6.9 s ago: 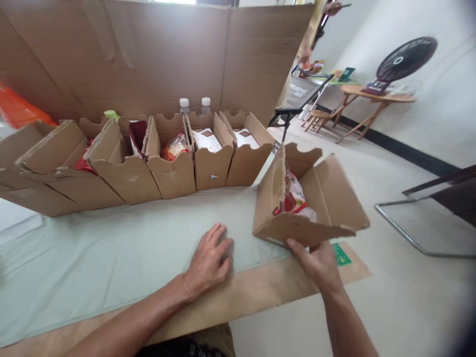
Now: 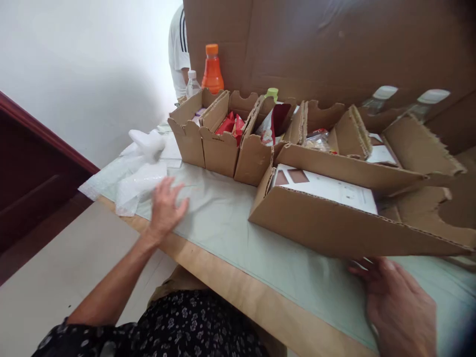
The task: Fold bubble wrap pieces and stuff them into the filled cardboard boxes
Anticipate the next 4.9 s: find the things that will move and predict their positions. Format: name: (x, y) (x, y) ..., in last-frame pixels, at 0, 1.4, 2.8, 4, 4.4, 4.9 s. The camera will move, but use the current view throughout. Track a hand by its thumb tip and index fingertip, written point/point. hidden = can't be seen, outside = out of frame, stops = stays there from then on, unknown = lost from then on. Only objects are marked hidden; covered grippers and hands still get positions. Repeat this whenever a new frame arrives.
short bubble wrap piece: (140, 186) (270, 282) (170, 193) (179, 199) stops
long bubble wrap strip: hidden (135, 188) (127, 178) (287, 270) (277, 263) (270, 263)
left hand: (188, 199)/(187, 187) (228, 247)/(235, 243) (116, 182)/(122, 189) (238, 244)/(251, 234) (234, 260)/(247, 243) (222, 235)/(234, 229)

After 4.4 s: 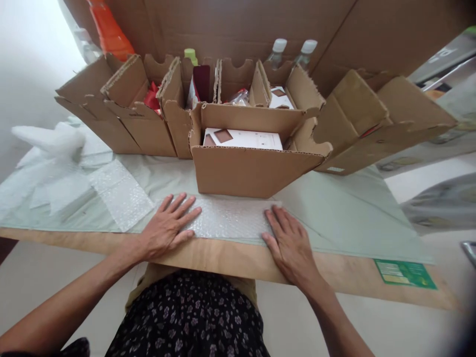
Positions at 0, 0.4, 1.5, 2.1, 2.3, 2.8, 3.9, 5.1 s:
long bubble wrap strip: (232, 218) (226, 220) (181, 237) (174, 203) (177, 202) (177, 207) (173, 211) (283, 201)
left hand: (194, 231)/(203, 211) (177, 213)/(188, 204) (160, 203)/(179, 194) (166, 234)/(166, 210) (167, 231)/(165, 208) (165, 234)/(171, 227) (166, 219)/(168, 208) (204, 222)/(199, 186)
right hand: (264, 230)/(262, 211) (271, 219)/(271, 223) (196, 280)/(193, 265) (197, 251)/(183, 234) (195, 243)/(181, 234) (190, 231)/(184, 223) (186, 229)/(183, 215) (304, 197)/(290, 194)

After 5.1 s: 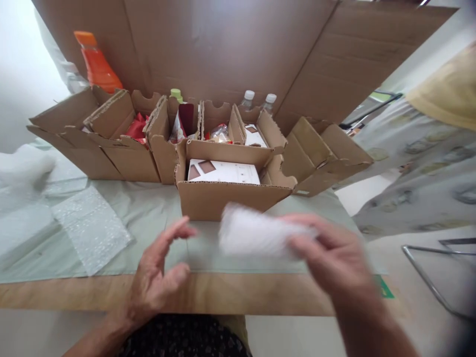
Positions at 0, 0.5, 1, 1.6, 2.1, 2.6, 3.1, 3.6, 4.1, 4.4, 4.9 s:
cardboard box with white carton: (229, 184) (229, 184) (229, 184) (229, 184) (239, 209) (263, 234) (318, 241) (322, 217) (329, 208) (319, 195) (298, 159)
long bubble wrap strip: (262, 234) hidden hidden (264, 177) (264, 177) (264, 177) (264, 177) (264, 177) (264, 177) (264, 177) hidden
left hand: (188, 256)/(183, 217) (193, 226)/(177, 194) (191, 225)/(179, 194) (188, 224)/(176, 194) (196, 254)/(188, 220) (205, 274)/(194, 231) (253, 245)/(252, 209) (287, 237)/(270, 203) (304, 245)/(292, 214) (288, 225)/(280, 202) (289, 226)/(280, 206)

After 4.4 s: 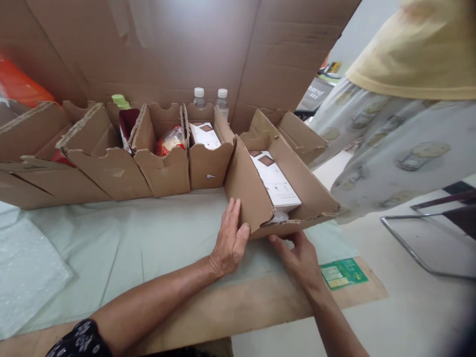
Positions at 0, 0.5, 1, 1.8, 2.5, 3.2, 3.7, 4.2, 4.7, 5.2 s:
cardboard box with white carton: (274, 186) (255, 152) (252, 148) stops
cardboard box with white carton: (209, 147) (209, 147) (209, 147) (186, 175) (164, 203) (173, 194) (152, 197) (147, 195) stops
short bubble wrap piece: (30, 275) (30, 275) (30, 275) (30, 275) (30, 275) (30, 275) (30, 275) (30, 275) (20, 264) (71, 263)
left hand: (246, 225)/(239, 200) (248, 224)/(242, 203) (241, 270)/(246, 243) (164, 294)/(161, 248) (126, 250)/(102, 221) (132, 248)/(116, 223) (133, 252)/(116, 223) (118, 279)/(109, 245) (1, 350)/outside (47, 319)/(69, 298)
right hand: (270, 233)/(275, 230) (258, 185)/(260, 190) (244, 182)/(242, 178) unknown

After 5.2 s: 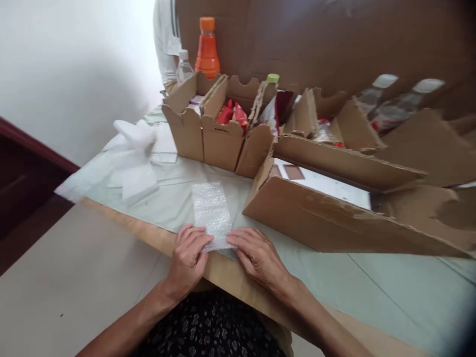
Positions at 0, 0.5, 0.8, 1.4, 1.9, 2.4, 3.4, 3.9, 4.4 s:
short bubble wrap piece: (212, 214) (185, 187) (184, 190) (171, 191) stops
long bubble wrap strip: (138, 182) (138, 182) (136, 178) (224, 250) (282, 273) (279, 274) (282, 273) (293, 268) (300, 324)
left hand: (200, 245)/(215, 240) (153, 207)/(151, 193) (135, 198)/(139, 196) (246, 292)/(257, 293) (253, 265)/(259, 255) (246, 258)/(252, 250) (233, 234)/(229, 215) (236, 244)/(229, 218) (232, 229)/(244, 208)
right hand: (236, 245)/(222, 243) (202, 199)/(192, 200) (195, 210)/(187, 198) (237, 241)/(227, 230) (332, 263)/(318, 246) (405, 326)/(393, 309) (365, 305)/(362, 288) (406, 308)/(417, 284) outside

